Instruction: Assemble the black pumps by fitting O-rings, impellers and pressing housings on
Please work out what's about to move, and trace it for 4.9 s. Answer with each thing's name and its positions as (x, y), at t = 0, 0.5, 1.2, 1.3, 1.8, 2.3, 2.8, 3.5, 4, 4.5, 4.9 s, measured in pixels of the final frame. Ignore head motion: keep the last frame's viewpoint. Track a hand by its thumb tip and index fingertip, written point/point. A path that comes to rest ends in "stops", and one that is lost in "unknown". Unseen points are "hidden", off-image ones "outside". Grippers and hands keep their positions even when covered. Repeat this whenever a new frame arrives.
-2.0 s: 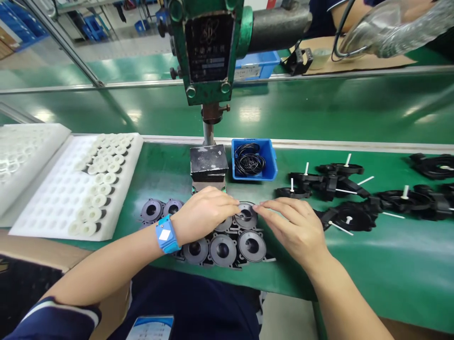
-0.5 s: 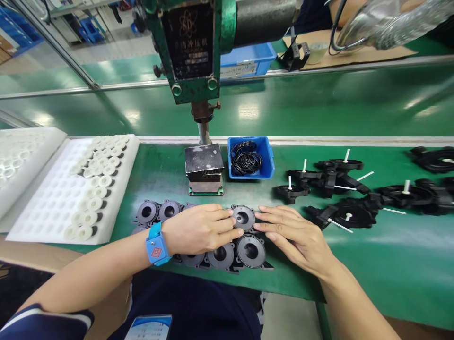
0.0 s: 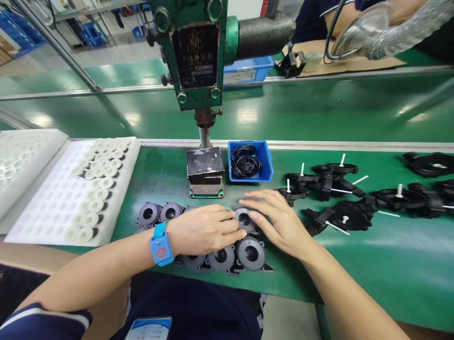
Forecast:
black rubber O-ring: hidden hidden (203, 259) (207, 256) (174, 275) (184, 285) (214, 218) (215, 222) stops
black rubber O-ring: hidden hidden hidden hidden (136, 273) (148, 274) hidden hidden hidden hidden hidden
left hand: (232, 233)/(243, 232) (216, 219)/(224, 206) (195, 246)/(204, 240) (189, 250)/(200, 244) (168, 246)/(173, 242) (179, 247)/(182, 248) (197, 219)/(206, 214) (203, 227)/(210, 220) (205, 230)/(211, 222) (205, 244)/(212, 233) (203, 245)/(214, 236)
right hand: (253, 206)/(244, 196) (257, 159)/(256, 158) (217, 273)/(205, 269) (215, 278)/(202, 275) outside/(189, 315) outside/(189, 331) (229, 222)/(220, 217) (220, 243)/(220, 218) (221, 249)/(224, 219) (224, 260)/(221, 239) (223, 260)/(218, 237)

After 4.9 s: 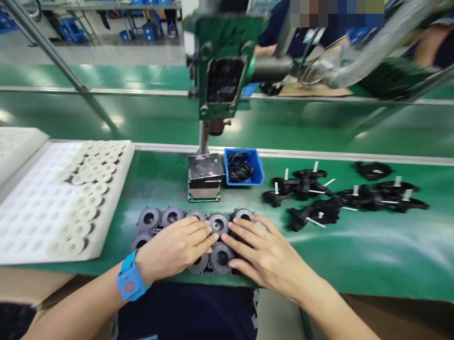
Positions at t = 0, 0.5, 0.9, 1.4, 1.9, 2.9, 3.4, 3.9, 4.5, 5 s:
black rubber O-ring: hidden hidden hidden hidden hidden (180, 300) (221, 258) (222, 258) (223, 257) (222, 254)
left hand: (211, 245)/(220, 236) (213, 244)/(220, 235) (213, 243)/(220, 234) (214, 243)/(220, 234) (206, 239)/(215, 224) (178, 246)/(176, 227) (204, 263)/(215, 261) (212, 275)/(214, 262) (210, 279)/(218, 273) (206, 279)/(220, 271)
right hand: (231, 257)/(224, 236) (232, 250)/(225, 239) (232, 244)/(226, 236) (240, 215)/(235, 213) (198, 277)/(207, 252) outside (245, 268)/(228, 263) (228, 270)/(227, 260) (238, 277)/(228, 272) (221, 277)/(231, 249)

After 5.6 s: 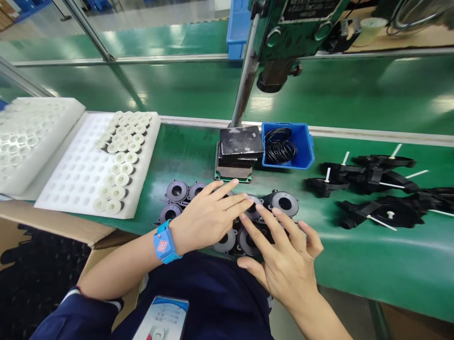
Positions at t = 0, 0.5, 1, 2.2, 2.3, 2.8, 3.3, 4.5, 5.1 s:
black rubber O-ring: hidden hidden hidden (288, 201) (226, 252) (193, 295) (198, 270) (216, 234) (217, 235)
left hand: (233, 214)/(249, 201) (241, 211)/(249, 204) (242, 213)/(262, 199) (256, 208)/(253, 164) (238, 219)/(251, 201) (198, 255)/(203, 254) (199, 249)/(200, 236) (208, 244)/(213, 229) (204, 245)/(213, 245)
right hand: (238, 256)/(243, 214) (259, 239)/(260, 218) (265, 235)/(260, 216) (303, 193)/(292, 191) (254, 267)/(243, 264) (218, 312)/(216, 309) (217, 314)/(219, 295) (222, 248)/(227, 232) (226, 249)/(218, 246)

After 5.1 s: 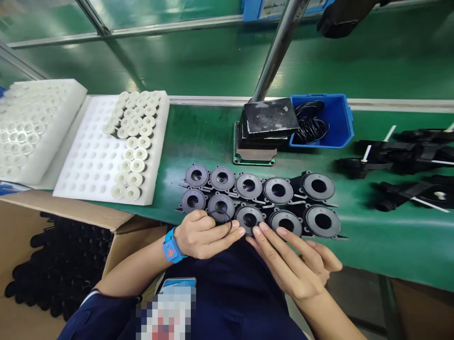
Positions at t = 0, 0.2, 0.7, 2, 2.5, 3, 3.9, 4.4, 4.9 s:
black rubber O-ring: (221, 220) (222, 222) (225, 221) (250, 271) (251, 177) (249, 185) (248, 190) stops
left hand: (234, 230)/(243, 230) (232, 230)/(246, 232) (231, 230)/(246, 229) (237, 277)/(240, 240) (241, 182)/(248, 182) (242, 194)/(245, 190) (246, 209)/(246, 202) stops
right hand: (256, 234)/(249, 232) (262, 245)/(250, 239) (258, 239)/(267, 224) (278, 279)/(269, 285) (268, 188)/(259, 183) (262, 200)/(258, 192) (265, 214)/(255, 203) (266, 213)/(256, 201) (259, 204)/(260, 183)

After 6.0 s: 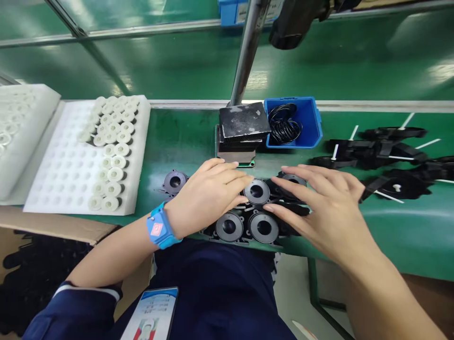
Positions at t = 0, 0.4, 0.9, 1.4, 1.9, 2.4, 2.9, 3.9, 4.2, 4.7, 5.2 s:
bunch of black O-rings: hidden hidden hidden (285, 128) (302, 115) (216, 230) (159, 254) (122, 279) (138, 305) (129, 270) hidden
black rubber O-ring: hidden hidden hidden hidden hidden hidden hidden (290, 182) (176, 299) (160, 264) (174, 273)
left hand: (248, 198)/(250, 181) (249, 191)/(253, 187) (244, 190)/(252, 188) (241, 193)/(253, 186) (196, 206)/(203, 189) (223, 204)/(237, 180) (147, 226)/(161, 219) (158, 240)/(158, 212) (174, 269)/(180, 266) (143, 228)/(142, 236) (163, 245)/(165, 253)
right hand: (267, 202)/(272, 179) (249, 195)/(263, 181) (265, 196)/(256, 179) (298, 127)/(302, 125) (321, 101)/(317, 111) (234, 256)/(231, 244) (291, 117)/(305, 107) (316, 159)/(298, 165) outside/(179, 320) outside/(171, 294) (192, 299)/(183, 285)

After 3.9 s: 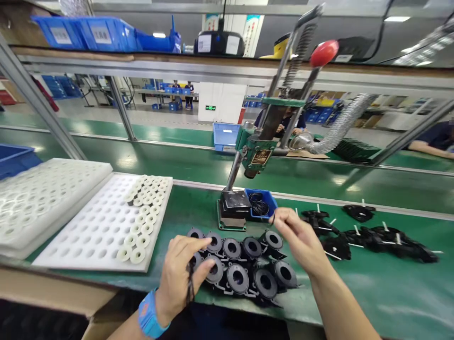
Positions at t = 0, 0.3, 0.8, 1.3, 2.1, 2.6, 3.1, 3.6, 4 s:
bunch of black O-rings: (191, 281) (194, 313) (179, 294) hidden hidden hidden (195, 269) (197, 274) (199, 275)
black rubber O-ring: (268, 230) (218, 312) (200, 291) (208, 304) (212, 288) (214, 279) (210, 253) stops
left hand: (211, 256)/(210, 238) (216, 285)/(219, 283) (185, 262)/(187, 266) (198, 280)/(201, 285) (230, 293)/(229, 296) (202, 272)/(207, 273) (202, 255)/(204, 249) (208, 264)/(204, 252) (211, 265)/(207, 248)
right hand: (273, 216)/(270, 222) outside outside/(205, 331) (223, 336)/(216, 314) (246, 295)/(253, 269) (225, 281)/(222, 278) (214, 261)/(215, 253) (214, 262)/(215, 250) (213, 262)/(216, 244)

